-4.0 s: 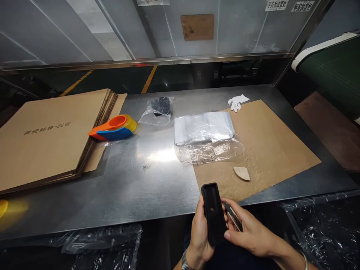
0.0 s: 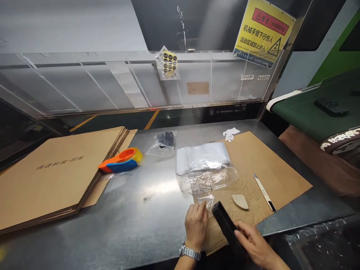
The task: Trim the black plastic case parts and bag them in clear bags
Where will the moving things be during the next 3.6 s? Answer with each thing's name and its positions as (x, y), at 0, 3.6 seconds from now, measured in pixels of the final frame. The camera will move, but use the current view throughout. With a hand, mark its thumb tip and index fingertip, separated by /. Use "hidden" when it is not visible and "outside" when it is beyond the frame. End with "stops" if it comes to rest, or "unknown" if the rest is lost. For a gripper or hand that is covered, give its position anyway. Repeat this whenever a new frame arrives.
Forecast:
right hand: (233, 229)/(233, 237) outside

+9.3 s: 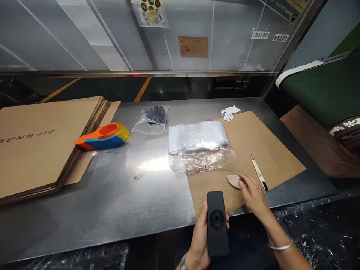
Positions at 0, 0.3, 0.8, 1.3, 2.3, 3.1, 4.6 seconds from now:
black plastic case part: (217, 224) (213, 218) (213, 229) (214, 235) (203, 211) (209, 214) (217, 226)
beige wedge-shaped polishing pad: (235, 181) (233, 180) (224, 231) (227, 223) (211, 237) (235, 179) (238, 178)
left hand: (209, 201)/(224, 209) (203, 204)/(219, 209) (220, 227)/(222, 212) (224, 238)/(222, 228) (194, 195)/(207, 193) (214, 220)/(206, 193) (212, 201)/(232, 222)
right hand: (240, 183)/(237, 177) (234, 183)/(234, 175) (228, 244)/(217, 217) (225, 237)/(214, 213) (217, 254)/(206, 228) (233, 179)/(233, 170) (234, 182)/(231, 184)

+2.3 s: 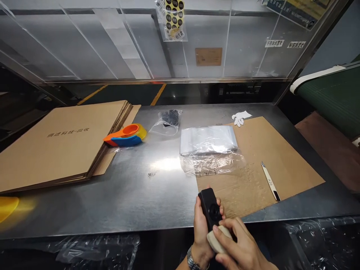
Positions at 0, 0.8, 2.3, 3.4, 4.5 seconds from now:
black plastic case part: (211, 212) (218, 216) (225, 229) (202, 206) (203, 212)
cream-handled utility knife: (271, 181) (271, 181) (271, 181) (223, 235) (218, 246)
beige wedge-shaped polishing pad: (219, 239) (244, 184) (247, 184) stops
left hand: (204, 196)/(216, 195) (223, 222)/(215, 195) (221, 204)/(241, 227) (191, 193)/(208, 196) (193, 196)/(209, 204)
right hand: (225, 256)/(215, 228) (242, 184)/(242, 175) (244, 187)/(239, 189) (226, 239)/(224, 254) (220, 250)/(222, 269)

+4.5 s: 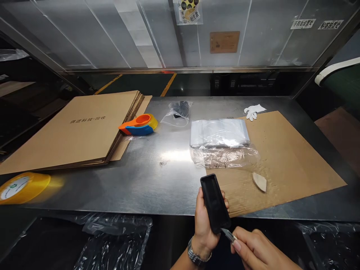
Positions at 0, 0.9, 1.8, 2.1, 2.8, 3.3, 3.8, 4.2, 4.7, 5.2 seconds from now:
black plastic case part: (215, 203) (210, 202) (209, 200) (208, 201) (193, 204) (192, 207) (199, 200) (204, 202) (203, 204) (206, 203)
cream-handled utility knife: (231, 238) (229, 238) (230, 235) (229, 234) (225, 231) (223, 231) (241, 219) (236, 223) (235, 224) (239, 223)
left hand: (205, 187)/(222, 196) (195, 193)/(203, 179) (193, 194)/(197, 178) (194, 194)/(197, 178) (177, 205)/(178, 186) (172, 214)/(172, 190) (183, 196)/(198, 186) (190, 192)/(209, 191) (188, 197)/(193, 181) (192, 192)/(209, 188)
right hand: (233, 241)/(234, 260) (232, 241)/(234, 260) (232, 237)/(235, 257) (232, 239)/(235, 257) (236, 239)/(224, 220) (233, 245)/(223, 221) (247, 222)/(230, 205) (245, 229)/(235, 213) (243, 229)/(234, 214) (246, 227)/(237, 217)

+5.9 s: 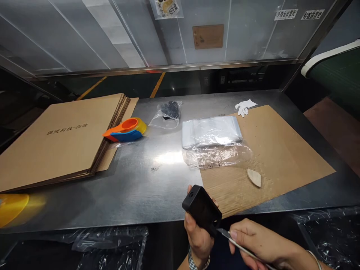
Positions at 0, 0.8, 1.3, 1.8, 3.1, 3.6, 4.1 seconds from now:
black plastic case part: (202, 211) (213, 204) (218, 207) (227, 214) (230, 222) (226, 217) (229, 220)
cream-handled utility knife: (237, 245) (230, 243) (240, 226) (232, 229) (245, 207) (262, 203) (254, 197)
left hand: (185, 207)/(192, 188) (204, 190)/(219, 197) (210, 191)/(223, 199) (219, 196)/(230, 209) (220, 200)/(234, 206) (218, 195)/(237, 211) (221, 198)/(242, 211)
right hand: (229, 229)/(232, 252) (233, 233)/(225, 231) (230, 229)/(235, 235) (227, 225)/(238, 234) (234, 217)/(231, 196) (247, 201)/(241, 186) (240, 196)/(237, 200)

